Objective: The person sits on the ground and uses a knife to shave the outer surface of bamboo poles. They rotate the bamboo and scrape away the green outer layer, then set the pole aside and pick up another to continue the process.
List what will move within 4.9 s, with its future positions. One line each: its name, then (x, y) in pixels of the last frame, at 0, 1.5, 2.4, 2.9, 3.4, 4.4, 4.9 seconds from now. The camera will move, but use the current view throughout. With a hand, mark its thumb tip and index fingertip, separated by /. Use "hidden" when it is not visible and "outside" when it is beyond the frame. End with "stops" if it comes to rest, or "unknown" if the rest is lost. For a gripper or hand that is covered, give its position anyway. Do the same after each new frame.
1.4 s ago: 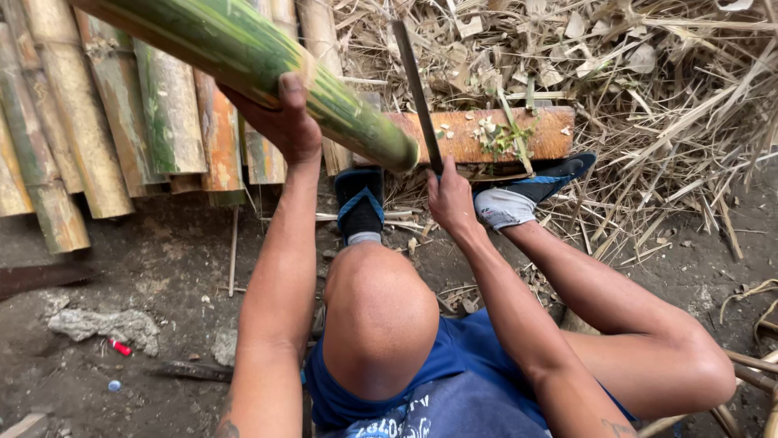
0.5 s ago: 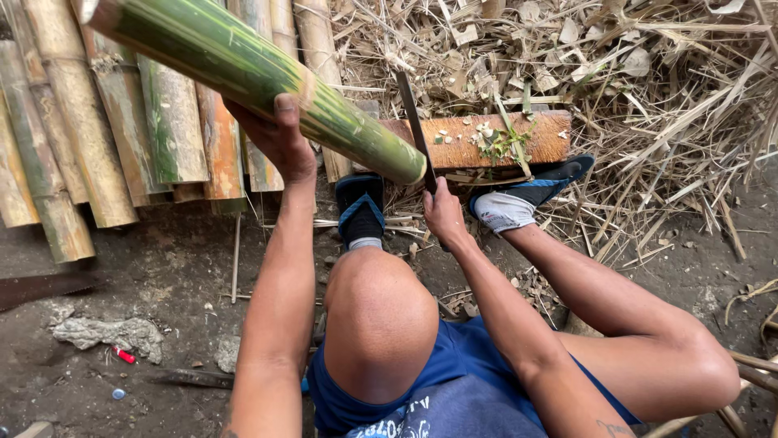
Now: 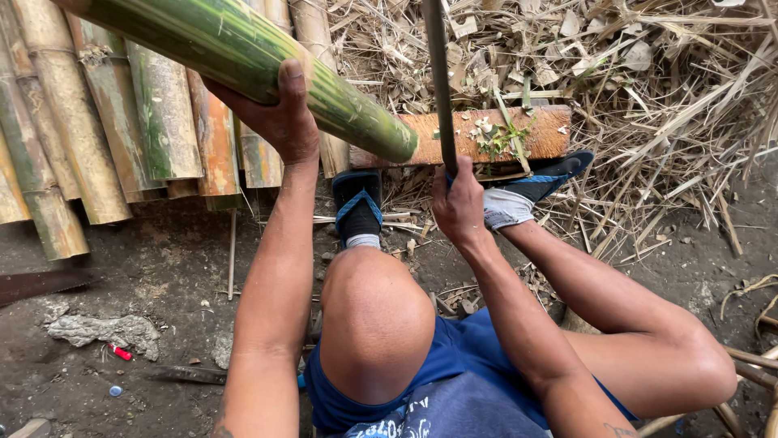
green striped bamboo pole: (267, 61) (279, 68) (277, 76) (255, 100) (125, 191) (177, 351) (199, 369)
long machete with blue handle: (442, 97) (430, 93) (428, 97) (417, 121) (236, 161) (94, 359) (100, 421)
left hand: (289, 79)/(198, 62) (296, 85)/(216, 57) (285, 106)/(221, 62) (260, 120)/(242, 95) (101, 204)/(103, 186) (157, 350)/(162, 355) (186, 360)/(168, 381)
right hand: (441, 172)/(449, 164) (433, 164)/(438, 161) (434, 170)/(441, 168) (431, 180)/(440, 171) (306, 187)/(310, 171) (115, 332)/(111, 310) (114, 396)/(107, 378)

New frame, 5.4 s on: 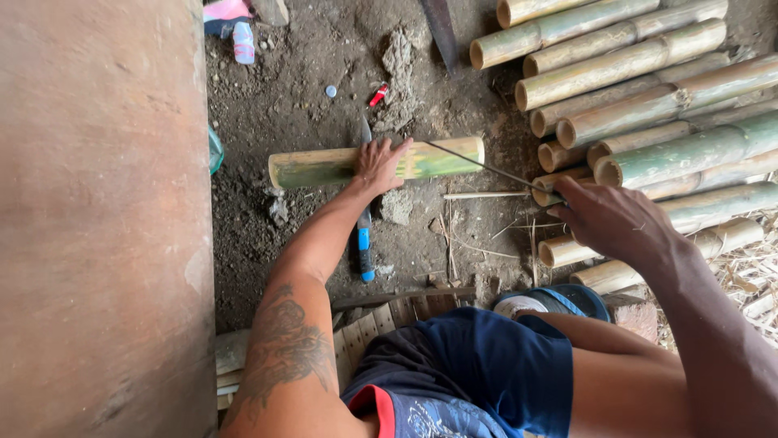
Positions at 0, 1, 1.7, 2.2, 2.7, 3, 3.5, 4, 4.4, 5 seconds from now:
green striped bamboo pole: (377, 163) (377, 142) stops
long machete with blue handle: (501, 173) (527, 185) (561, 197) (726, 263) (688, 340) (704, 358) (672, 385) (644, 401) (619, 397) (765, 413)
knife with blue and black handle: (363, 217) (365, 225) (378, 288) hidden hidden hidden hidden hidden hidden hidden
tan bamboo pole: (693, 249) (693, 249) (693, 249) (693, 249) (693, 249) (688, 256) (776, 251) outside outside outside
left hand: (397, 186)/(408, 139) (364, 216)/(354, 211) (379, 228)/(368, 209) (633, 250)/(643, 244) (592, 283)/(600, 255) (589, 283)/(619, 245) (772, 237)/outside outside outside outside
right hand: (555, 210)/(562, 196) (581, 230)/(595, 221) (613, 241)/(627, 225) (729, 329)/(740, 324) (658, 374)/(657, 380) (666, 381)/(665, 381) (643, 393)/(642, 390) (599, 405)/(632, 410) (590, 403)/(578, 400) outside/(665, 434)

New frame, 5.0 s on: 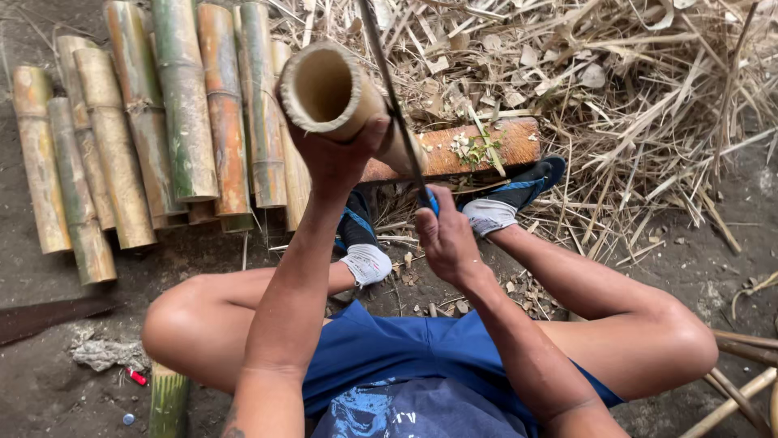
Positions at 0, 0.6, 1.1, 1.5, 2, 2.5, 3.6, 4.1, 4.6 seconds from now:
long machete with blue handle: (401, 122) (419, 137) (432, 161) (437, 147) (434, 149) (412, 125) (419, 101) (420, 84) (437, 97)
tan bamboo pole: (365, 116) (341, 118) (343, 122) (349, 112) (343, 113) (319, 103) (331, 116) (348, 108) (334, 120)
left hand: (379, 123)/(314, 77) (340, 112)/(287, 86) (327, 97)/(252, 80) (340, 95)/(253, 81) (332, 92)/(241, 87) (299, 83)/(210, 91) (333, 100)/(252, 78) (354, 88)/(265, 63) (326, 122)/(258, 86)
right hand: (426, 218)/(428, 206) (419, 180)/(422, 192) (435, 183)/(442, 188) (428, 177)/(432, 189) (426, 174)/(431, 187) (412, 171)/(418, 179) (435, 183)/(443, 167) (431, 164)/(441, 149) (443, 175)/(451, 166)

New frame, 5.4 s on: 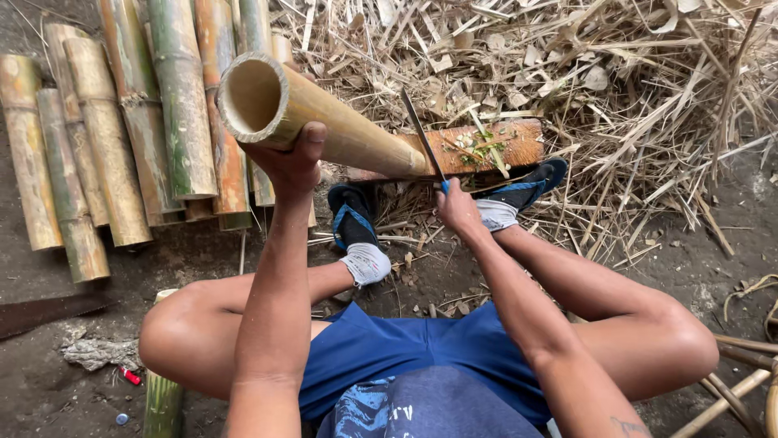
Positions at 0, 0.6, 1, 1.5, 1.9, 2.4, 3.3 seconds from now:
long machete with blue handle: (428, 151) (431, 153) (425, 105) (448, 105) (414, 111) (441, 169) (398, 162)
tan bamboo pole: (334, 128) (333, 131) (341, 124) (344, 120) (340, 119) (327, 120) (317, 119)
left hand: (317, 129)/(272, 78) (310, 117)/(224, 97) (345, 114)/(248, 101) (344, 105)/(253, 95) (342, 104)/(247, 89) (286, 110)/(200, 75) (300, 104)/(221, 90)
right hand: (437, 192)/(449, 184) (424, 191)/(433, 182) (427, 182)/(437, 168) (438, 179)/(449, 169) (427, 187)/(437, 178) (440, 206)/(447, 213) (414, 207)/(414, 213)

